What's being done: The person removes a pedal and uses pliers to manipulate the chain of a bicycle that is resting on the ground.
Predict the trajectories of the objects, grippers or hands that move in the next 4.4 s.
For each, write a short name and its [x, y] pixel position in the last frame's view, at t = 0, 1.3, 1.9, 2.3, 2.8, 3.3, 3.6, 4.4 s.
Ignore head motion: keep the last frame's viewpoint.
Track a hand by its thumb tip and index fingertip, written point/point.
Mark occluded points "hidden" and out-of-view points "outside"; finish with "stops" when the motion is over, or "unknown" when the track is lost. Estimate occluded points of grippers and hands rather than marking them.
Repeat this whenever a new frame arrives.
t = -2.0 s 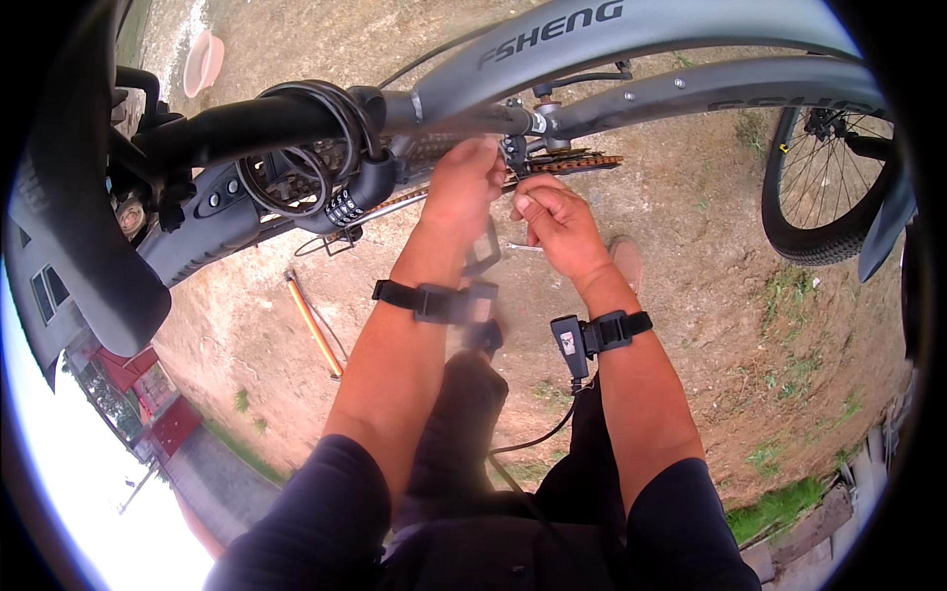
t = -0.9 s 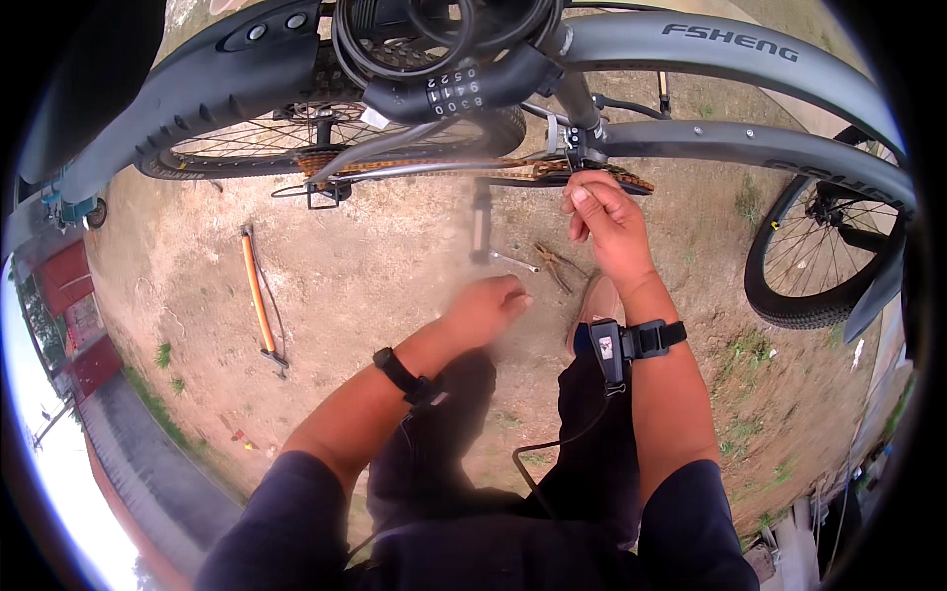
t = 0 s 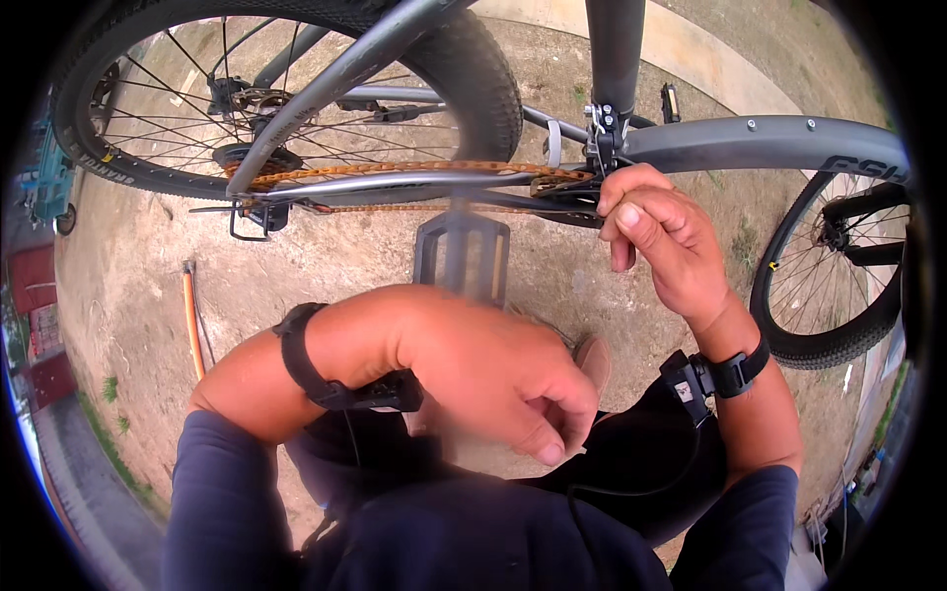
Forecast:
left hand: [559, 451]/[555, 443] [504, 335]/[518, 313] [524, 322]/[532, 309] [522, 330]/[525, 327] [499, 312]/[499, 300] [494, 275]/[498, 271] [449, 259]/[444, 256] [480, 316]/[477, 307]
right hand: [626, 209]/[612, 241] [650, 216]/[641, 245] [658, 220]/[647, 243] [656, 220]/[647, 244] [654, 219]/[646, 240] [652, 216]/[645, 241] [638, 207]/[637, 247] [646, 208]/[630, 230]

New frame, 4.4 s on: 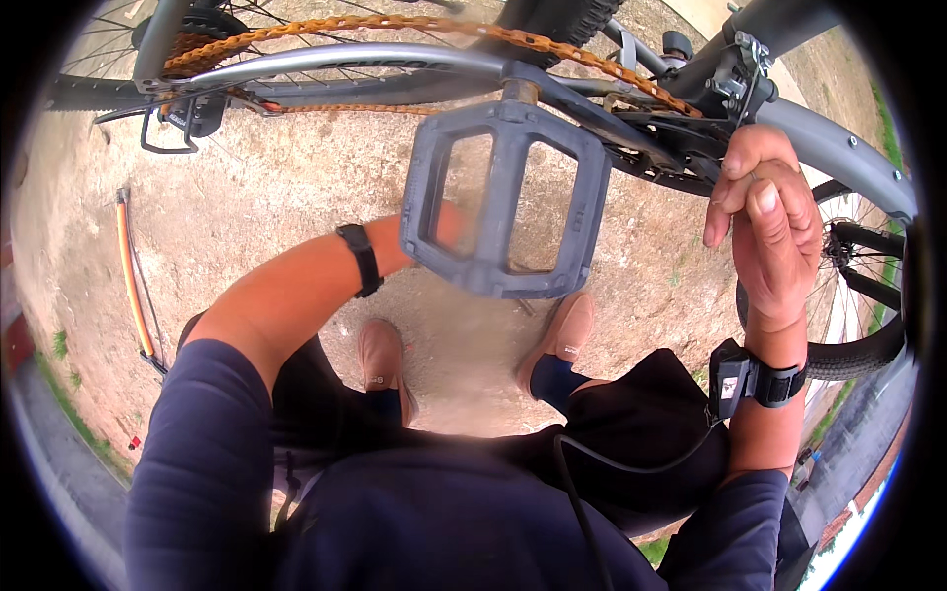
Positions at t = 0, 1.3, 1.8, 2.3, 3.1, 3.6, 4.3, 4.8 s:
rusty metal pliers: hidden [492, 395] [486, 398] [425, 446] [682, 177] [729, 82] [616, 122] [740, 85]
left hand: [454, 252]/[450, 240] [467, 398]/[490, 379] [511, 411]/[526, 398] [420, 545]/[478, 492] [614, 335]/[616, 266] [656, 180]/[640, 198] [568, 222]/[550, 177] [677, 174]/[661, 181]
right hand: [763, 184]/[727, 200] [737, 188]/[713, 221] [733, 185]/[702, 204] [725, 182]/[704, 212] [668, 195]/[671, 197] [637, 190]/[640, 183] [635, 203]/[643, 189] [632, 205]/[635, 192]

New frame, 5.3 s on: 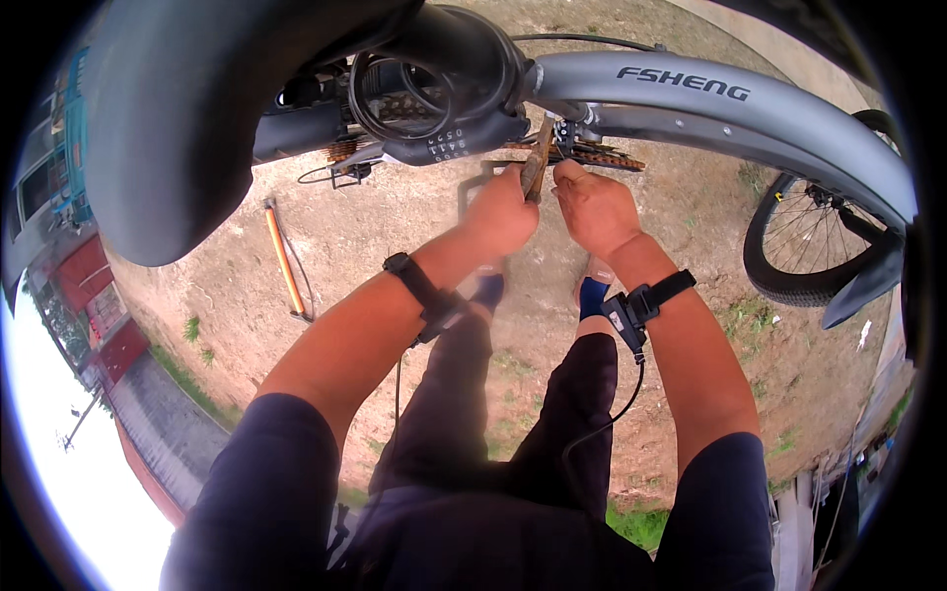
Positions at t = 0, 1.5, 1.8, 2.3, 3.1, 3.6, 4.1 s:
left hand: [528, 206]/[526, 188] [519, 206]/[521, 207] [524, 199]/[529, 193] [529, 203]/[527, 185] [516, 191]/[521, 195] [534, 204]/[530, 179] [513, 209]/[524, 205]

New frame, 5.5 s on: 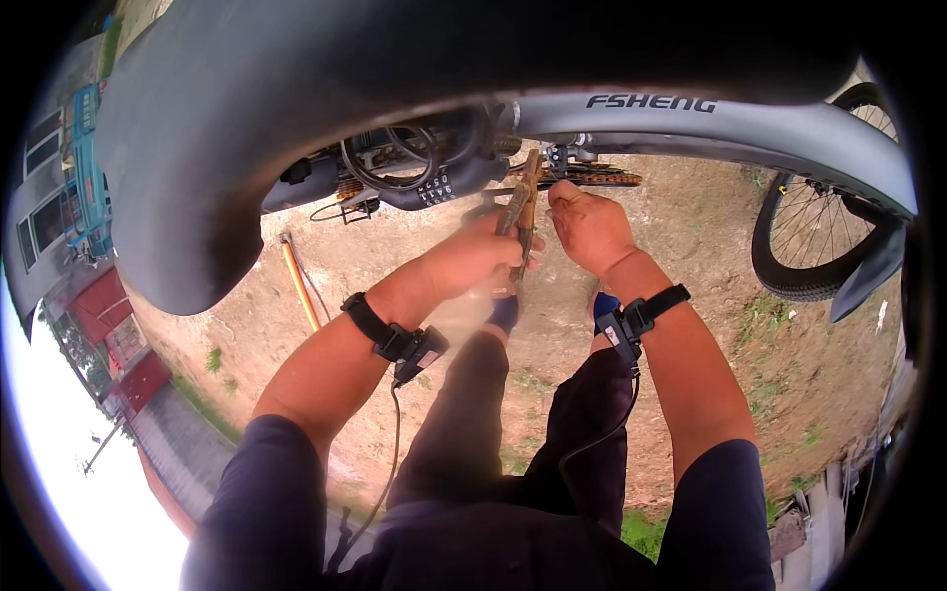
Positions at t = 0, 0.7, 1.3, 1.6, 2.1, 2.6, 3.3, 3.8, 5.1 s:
left hand: [520, 253]/[532, 229] [527, 248]/[534, 231] [510, 252]/[524, 247] [506, 244]/[515, 238] [535, 243]/[538, 213] [509, 245]/[523, 242] [536, 251]/[539, 221] [501, 243]/[515, 235] [500, 239]/[514, 238]

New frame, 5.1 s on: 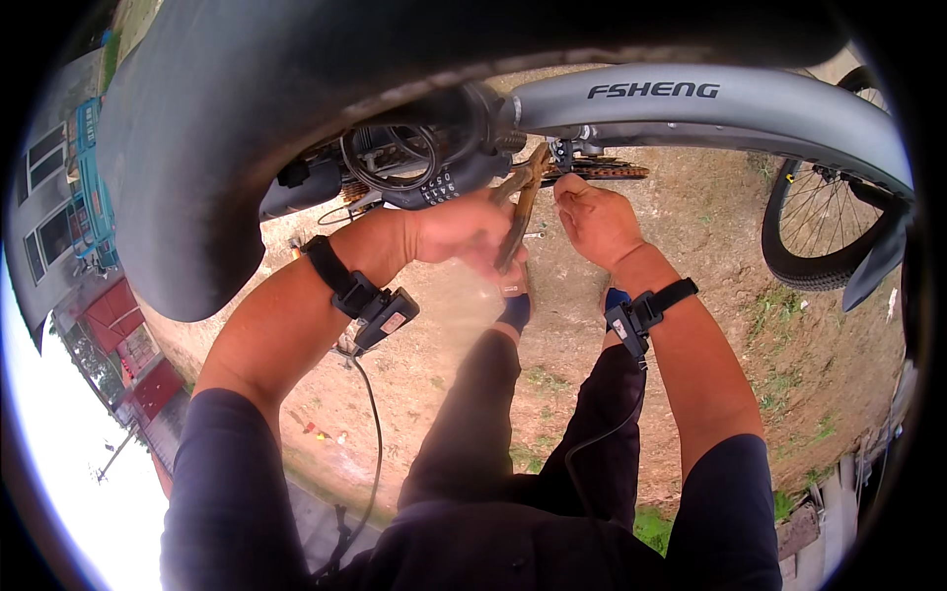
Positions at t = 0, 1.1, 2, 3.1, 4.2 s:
left hand: [508, 237]/[523, 236] [519, 253]/[532, 245] [535, 252]/[544, 233] [532, 244]/[536, 218] [536, 242]/[541, 221]

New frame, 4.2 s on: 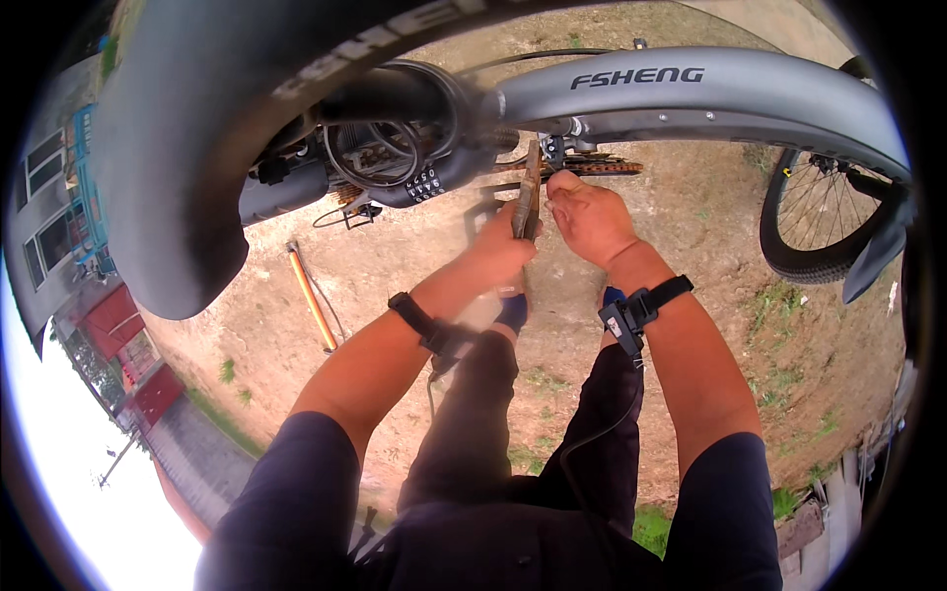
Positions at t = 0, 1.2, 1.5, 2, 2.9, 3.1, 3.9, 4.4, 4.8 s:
left hand: [529, 240]/[534, 219] [529, 240]/[531, 219] [512, 253]/[526, 245] [526, 238]/[531, 219] [518, 233]/[523, 236] [524, 240]/[528, 232] [512, 243]/[521, 241] [537, 232]/[533, 207] [521, 249]/[527, 237]

